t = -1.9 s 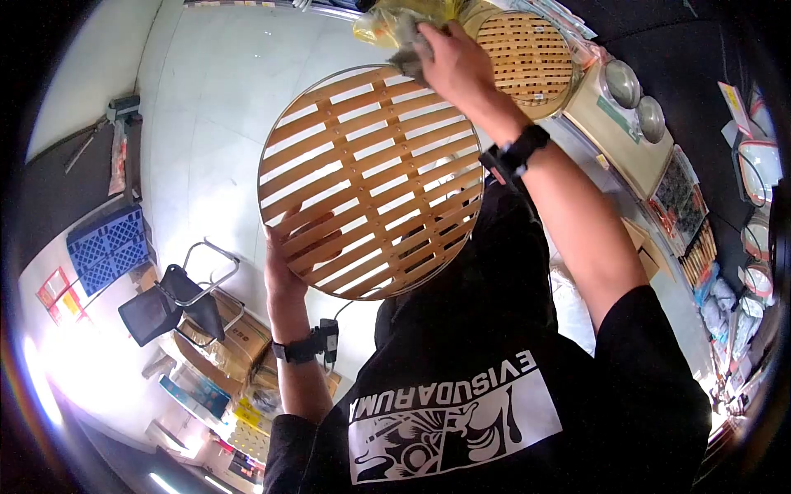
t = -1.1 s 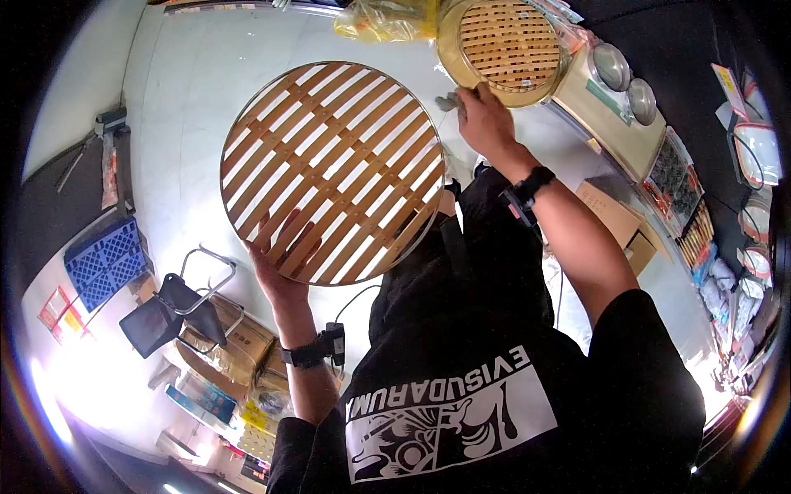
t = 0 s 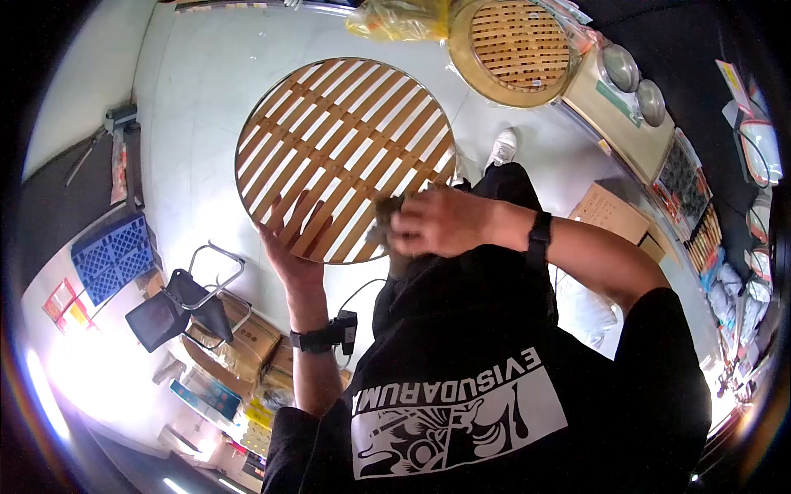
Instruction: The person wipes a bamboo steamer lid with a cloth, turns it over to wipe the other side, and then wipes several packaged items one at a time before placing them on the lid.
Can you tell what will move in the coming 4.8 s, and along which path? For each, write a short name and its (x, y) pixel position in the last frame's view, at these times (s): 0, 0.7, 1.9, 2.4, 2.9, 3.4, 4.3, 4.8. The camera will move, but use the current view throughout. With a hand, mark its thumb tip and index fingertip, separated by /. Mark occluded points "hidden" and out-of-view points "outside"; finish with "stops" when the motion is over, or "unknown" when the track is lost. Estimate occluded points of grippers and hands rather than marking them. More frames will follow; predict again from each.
round slatted bamboo steamer rack: (345, 161) (346, 148) (375, 152) (389, 165) (379, 145) (450, 78) (517, 46) (516, 45)
grey-brown cloth: (389, 228) (356, 220) (337, 138) (377, 72) (511, 126) (525, 149) (561, 102) (574, 92)
left hand: (257, 224)/(280, 194) (274, 220)/(292, 190) (340, 221)/(343, 201) (340, 219)/(355, 203) (308, 207)/(326, 186) (386, 110)/(402, 101) (486, 72)/(472, 62) (471, 34)/(466, 29)
right hand: (417, 218)/(405, 216) (391, 204)/(377, 204) (363, 165)/(354, 151) (389, 89)/(379, 71) (507, 97)/(506, 109) (531, 113)/(519, 116) (563, 83)/(561, 85) (568, 70)/(569, 73)

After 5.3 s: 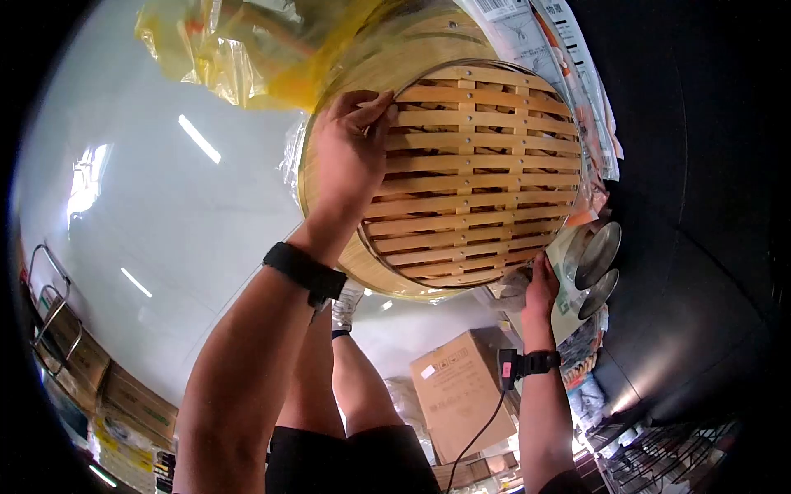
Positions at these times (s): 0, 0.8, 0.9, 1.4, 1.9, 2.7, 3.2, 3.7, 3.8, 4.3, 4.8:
round slatted bamboo steamer rack: (472, 174) (475, 192) (467, 187) (468, 175) (470, 181) (474, 168) (478, 170) (474, 173) (473, 175) (373, 228) (388, 240)
grey-brown cloth: (513, 290) (511, 306) (511, 300) (508, 293) (512, 298) (514, 289) (517, 290) (516, 297) (512, 304) (454, 330) (446, 354)
left hand: (393, 109)/(389, 97) (389, 141)/(390, 122) (377, 138)/(381, 118) (381, 125)/(378, 112) (390, 129)/(388, 118) (392, 117)/(386, 104) (403, 121)/(389, 108) (403, 111)/(391, 108) (402, 110)/(394, 107) (179, 215)/(184, 185) (172, 191)/(180, 167)
right hand: (541, 254)/(540, 250) (538, 275)/(529, 266) (538, 270)/(529, 262) (536, 260)/(529, 253) (538, 269)/(528, 265) (542, 261)/(531, 260) (540, 253)/(528, 255) (539, 260)/(528, 253) (533, 270)/(523, 260) (453, 281)/(441, 265) (454, 327)/(446, 305)

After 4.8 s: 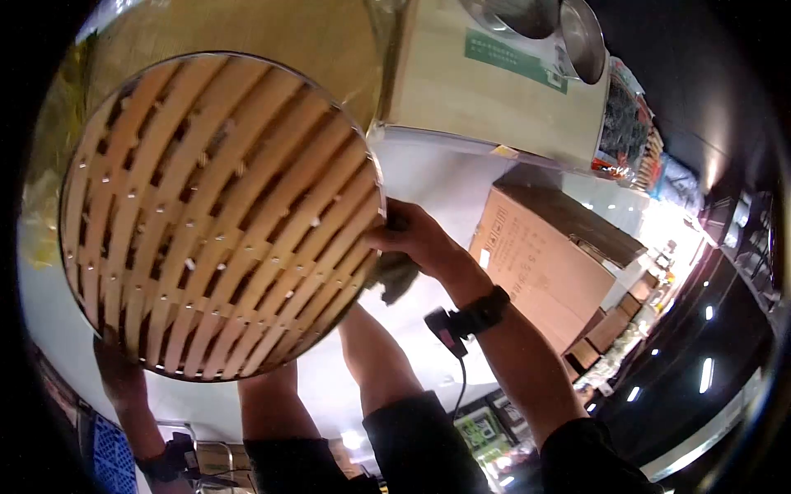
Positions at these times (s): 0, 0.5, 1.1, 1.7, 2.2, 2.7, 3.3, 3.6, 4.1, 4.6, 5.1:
round slatted bamboo steamer rack: (222, 216) (340, 208) (468, 250) (535, 215) (525, 207) (520, 207) (560, 207) (574, 207) stops
grey-brown cloth: (393, 273) (480, 336) (482, 383) (459, 438) (467, 410) (479, 387) (319, 469) (254, 459) (187, 429) (192, 412) (152, 465)
left hand: (108, 333)/(107, 313) (117, 277)/(123, 211) (561, 166)/(506, 109) (694, 215)/(671, 162) (680, 210)/(661, 159) (681, 187)/(674, 147) (211, 460)/(209, 441) (139, 423)/(140, 412) (128, 399)/(129, 390) (125, 402)/(125, 392) (129, 363)/(129, 350)
right hand: (366, 236)/(355, 212) (504, 295)/(479, 268) (503, 353)/(490, 331) (497, 401)/(481, 376) (494, 391)/(486, 370) (494, 386)/(476, 378) (322, 464)/(311, 457) (241, 447)/(233, 434) (175, 414)/(170, 411) (180, 396)/(173, 393) (122, 450)/(121, 430)

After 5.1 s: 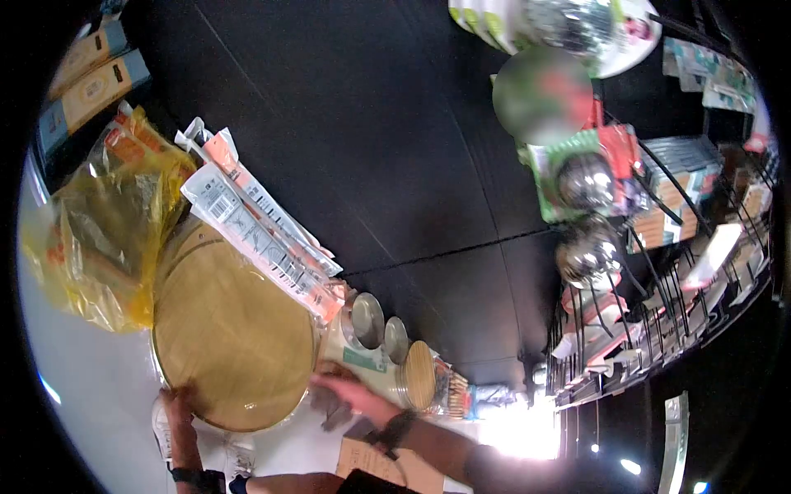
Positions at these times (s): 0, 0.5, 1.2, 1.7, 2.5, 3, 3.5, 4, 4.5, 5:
grey-brown cloth: (330, 400) (524, 314) (517, 327) (301, 366) (286, 278) (280, 272) (269, 262) (268, 295) (217, 285) (315, 334)
long orange and white packet: (260, 241) (260, 241) (260, 241) (260, 241) (260, 241) (260, 241) (252, 237) (216, 267) (207, 312) (176, 310)
left hand: (186, 384)/(176, 379) (187, 396)/(167, 390) (186, 404)/(167, 398) (193, 403)/(188, 405) (196, 394)/(197, 397) (187, 385)/(165, 388) (237, 315)/(232, 316) (244, 299)/(221, 297) (207, 310)/(214, 309) (171, 289)/(179, 277)
right hand: (317, 376)/(314, 371) (615, 267)/(540, 190) (580, 244)/(513, 198) (289, 344)/(293, 330) (279, 261)/(286, 253) (278, 260)/(280, 249) (265, 250)/(265, 232) (263, 291)/(261, 282) (218, 287)/(212, 263) (315, 337)/(313, 327)

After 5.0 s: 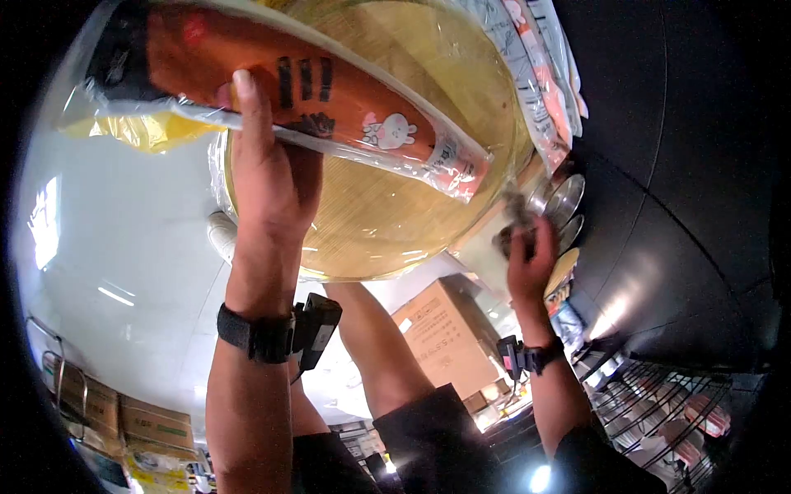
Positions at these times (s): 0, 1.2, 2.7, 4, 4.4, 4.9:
grey-brown cloth: (515, 226) (396, 212) (406, 273) (489, 157) (491, 140) (481, 192)
long orange and white packet: (290, 96) (313, 121) (308, 203) (344, 172) (359, 176) (346, 181)
left hand: (237, 82)/(279, 50) (238, 126)/(249, 116) (198, 155)/(203, 156) (219, 206)/(229, 211) (205, 206)/(216, 207) (171, 211)/(168, 191)
right hand: (513, 230)/(520, 212) (404, 234)/(398, 194) (398, 285)/(409, 261) (475, 166)/(485, 136) (465, 173)/(471, 144) (481, 216)/(485, 196)

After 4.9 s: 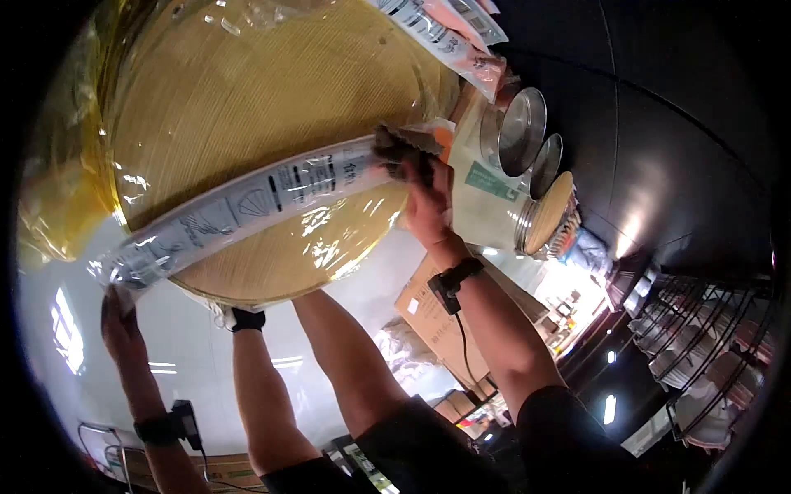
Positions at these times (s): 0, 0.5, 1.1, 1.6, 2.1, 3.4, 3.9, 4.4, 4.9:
grey-brown cloth: (403, 153) (463, 183) (447, 216) (227, 208) (395, 68) (446, 127) (421, 22) (510, 240) (489, 219)
long orange and white packet: (266, 198) (286, 190) (298, 174) (284, 186) (271, 216) (251, 181) (200, 199) stops
long orange and white packet: hidden hidden hidden hidden hidden hidden outside outside (339, 118)
left hand: (123, 297)/(116, 281) (125, 294)/(95, 287) (218, 226)/(223, 198) (168, 306)/(153, 297) (178, 299)/(185, 305) (184, 248)/(194, 206) (213, 307)/(205, 279) (203, 299)/(203, 266) (195, 234)/(196, 219)
right hand: (416, 180)/(408, 155) (472, 176)/(468, 169) (456, 213)/(462, 202) (235, 213)/(240, 193) (394, 74)/(407, 65) (447, 101)/(463, 95) outside (536, 176)/(540, 169) (489, 177)/(488, 165)

